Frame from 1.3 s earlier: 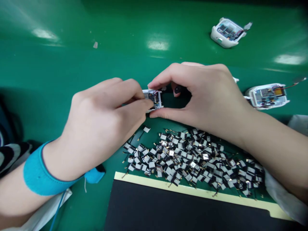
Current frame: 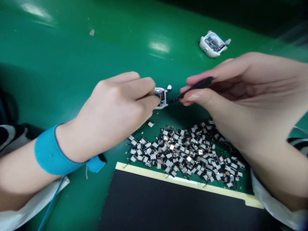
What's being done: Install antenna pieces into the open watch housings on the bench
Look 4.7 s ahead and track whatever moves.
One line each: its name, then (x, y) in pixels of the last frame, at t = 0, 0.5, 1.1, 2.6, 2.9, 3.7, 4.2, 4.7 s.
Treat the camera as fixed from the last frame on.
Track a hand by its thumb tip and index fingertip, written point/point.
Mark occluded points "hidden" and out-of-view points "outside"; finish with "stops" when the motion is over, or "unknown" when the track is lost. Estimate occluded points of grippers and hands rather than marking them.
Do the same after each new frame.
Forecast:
black pry tool: (193, 89) (179, 101) (177, 98) (214, 85) (210, 86) (189, 87) (182, 92) (193, 89)
left hand: (153, 102)/(151, 106) (149, 103)/(148, 108) (148, 101)/(141, 111) (160, 105)/(163, 100) (160, 106)/(159, 101) (156, 100)/(148, 110) (154, 98)/(146, 110) (155, 101)/(155, 107)
right hand: (183, 101)/(192, 88) (170, 104)/(171, 103) (166, 104)/(178, 108) (205, 83)/(227, 80) (198, 87)/(221, 87) (174, 99)/(199, 96) (167, 105)/(188, 102) (172, 104)/(188, 98)

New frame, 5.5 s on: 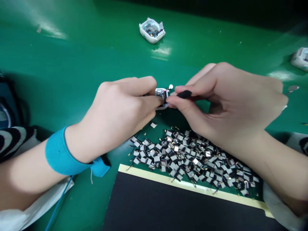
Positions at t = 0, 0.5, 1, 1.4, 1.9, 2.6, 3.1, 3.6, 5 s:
black pry tool: (182, 95) (181, 91) (189, 85) (197, 79) (223, 70) (221, 76) (220, 79) (224, 82) (178, 89)
left hand: (156, 101)/(145, 113) (154, 100)/(147, 111) (155, 100)/(149, 109) (162, 102)/(155, 108) (162, 103)/(162, 103) (162, 103)/(162, 103) (161, 105)/(163, 102) (164, 107)/(163, 103) (151, 105)/(150, 108)
right hand: (174, 98)/(183, 106) (170, 99)/(192, 104) unknown

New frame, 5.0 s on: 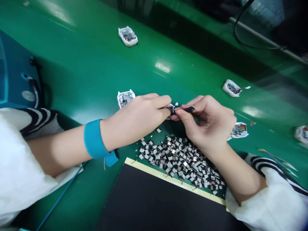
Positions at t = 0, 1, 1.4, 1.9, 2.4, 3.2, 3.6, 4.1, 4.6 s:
white open watch housing: (170, 112) (169, 118) (178, 112) (187, 119) (193, 113) (205, 90) (129, 42) outside (95, 7)
white open watch housing: (126, 99) (126, 99) (126, 99) (126, 99) (126, 99) (126, 99) (127, 101) (124, 44) (145, 40)
left hand: (165, 115)/(160, 117) (168, 127)/(196, 100) (174, 122)/(202, 84) (184, 129)/(206, 85) (190, 128)/(205, 85) unknown
right hand: (177, 113)/(189, 122) (176, 120)/(176, 118) (190, 113)/(185, 113) (201, 112)/(188, 110) (205, 107)/(197, 106) (217, 72)/(204, 79) (122, 99)/(144, 88) outside outside

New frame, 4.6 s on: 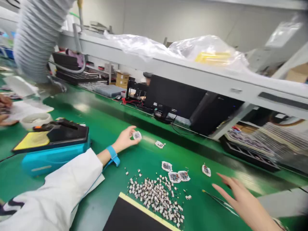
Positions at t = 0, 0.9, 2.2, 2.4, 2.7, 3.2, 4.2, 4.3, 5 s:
white open watch housing: (137, 135) (140, 164) (144, 166) (145, 166) stops
left hand: (137, 141)/(135, 129) (128, 169)/(130, 170) (145, 165)/(148, 165) (146, 165)/(148, 165) (146, 165)/(148, 166) (147, 167)/(147, 167) (145, 165)/(147, 165) (145, 164)/(146, 165) (143, 164)/(141, 169)
right hand: (200, 177)/(201, 168) (142, 160)/(143, 160) (149, 165)/(147, 159) (149, 166)/(148, 159) (149, 167)/(148, 159) (148, 168)/(148, 161) (156, 160)/(153, 156) (155, 161)/(154, 158) (149, 162)/(151, 164)

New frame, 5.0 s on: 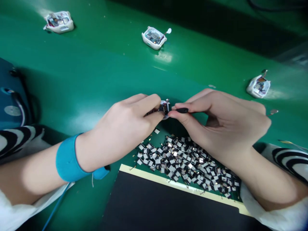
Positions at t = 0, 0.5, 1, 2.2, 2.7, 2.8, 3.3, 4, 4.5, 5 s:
black pry tool: (180, 110) (181, 108) (193, 101) hidden (208, 101) (210, 103) (212, 108) (194, 108) (184, 109) (181, 106)
white open watch housing: (164, 109) (162, 111) (164, 110) (176, 112) (174, 112) (174, 112) (172, 112) (168, 111) (165, 110) (164, 110)
left hand: (157, 116)/(152, 123) (158, 115)/(158, 120) (161, 117)/(163, 117) (164, 118)/(169, 112) (163, 119)/(169, 114) (163, 120)/(169, 113) (162, 119)/(166, 113) (164, 118)/(162, 114) (162, 117)/(157, 118) (159, 115)/(159, 118)
right hand: (175, 112)/(182, 120) (172, 112)/(187, 119) (187, 101)/(208, 110) unknown

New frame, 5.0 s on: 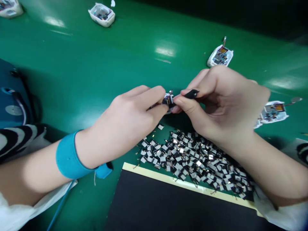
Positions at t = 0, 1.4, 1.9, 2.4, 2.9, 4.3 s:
black pry tool: (188, 96) (223, 95) hidden hidden hidden (207, 95)
white open watch housing: (167, 103) (153, 107) (160, 107) (165, 108) (174, 102) (182, 99)
white open watch housing: (220, 57) (220, 57) (220, 57) (265, 65) hidden hidden
white open watch housing: hidden (192, 93) (217, 114) (217, 114) hidden hidden
left hand: (163, 108)/(163, 112) (126, 129)/(141, 130) (148, 120)/(159, 114) (151, 111)/(176, 100) (167, 106)/(172, 106) (176, 103)/(175, 107)
right hand: (176, 102)/(202, 108) (204, 104)/(202, 90) (245, 79)/(224, 64) (226, 88)/(218, 67) (182, 114)/(177, 78) (181, 110)/(180, 92)

